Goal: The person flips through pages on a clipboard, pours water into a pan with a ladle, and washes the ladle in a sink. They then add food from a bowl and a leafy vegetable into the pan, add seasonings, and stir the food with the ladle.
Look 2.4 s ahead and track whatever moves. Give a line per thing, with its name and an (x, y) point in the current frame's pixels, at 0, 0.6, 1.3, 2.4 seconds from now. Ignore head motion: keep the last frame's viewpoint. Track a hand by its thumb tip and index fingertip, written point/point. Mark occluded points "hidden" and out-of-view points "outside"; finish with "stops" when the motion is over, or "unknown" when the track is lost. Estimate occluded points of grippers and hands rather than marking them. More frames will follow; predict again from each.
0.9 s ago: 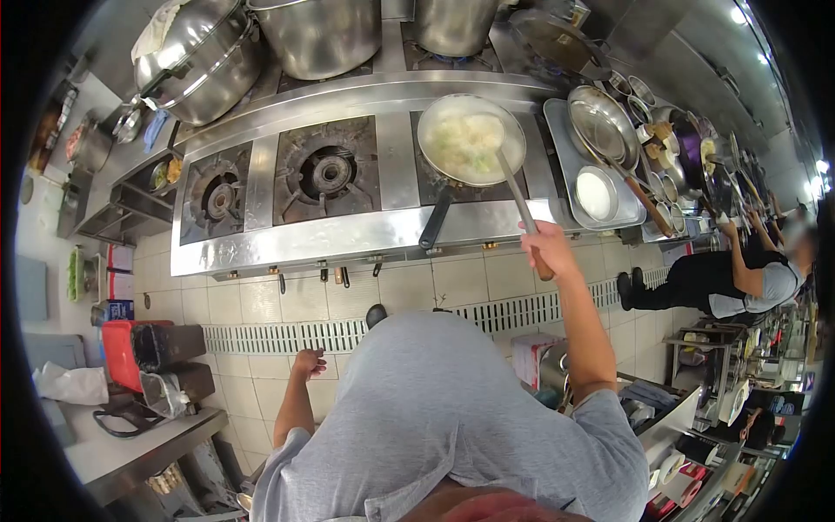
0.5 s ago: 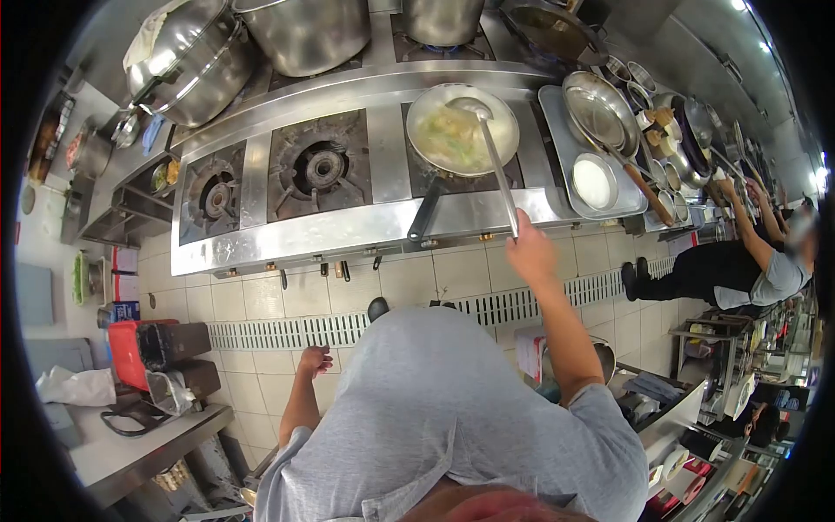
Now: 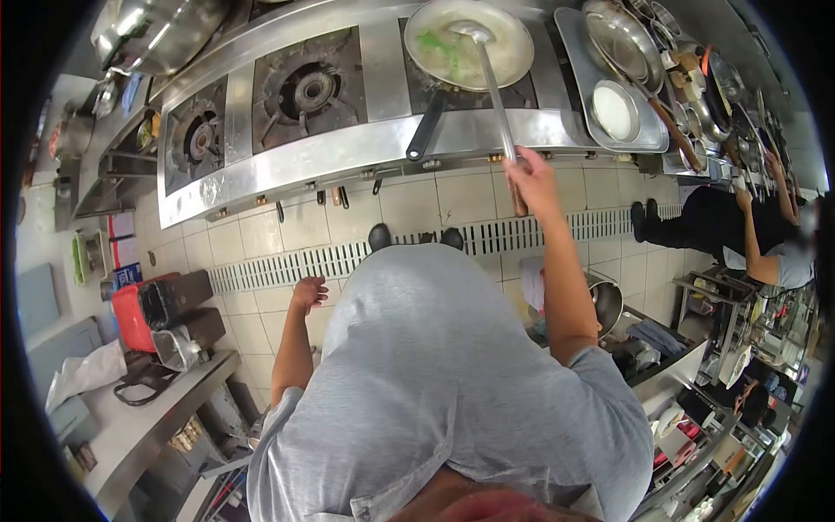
left hand: (322, 277)/(324, 283) (291, 330)/(296, 334) (296, 351)/(304, 354) (303, 348)/(309, 350)
right hand: (511, 165)/(514, 155) (439, 159)/(439, 159) (431, 158)/(427, 163) (341, 251)/(344, 244)

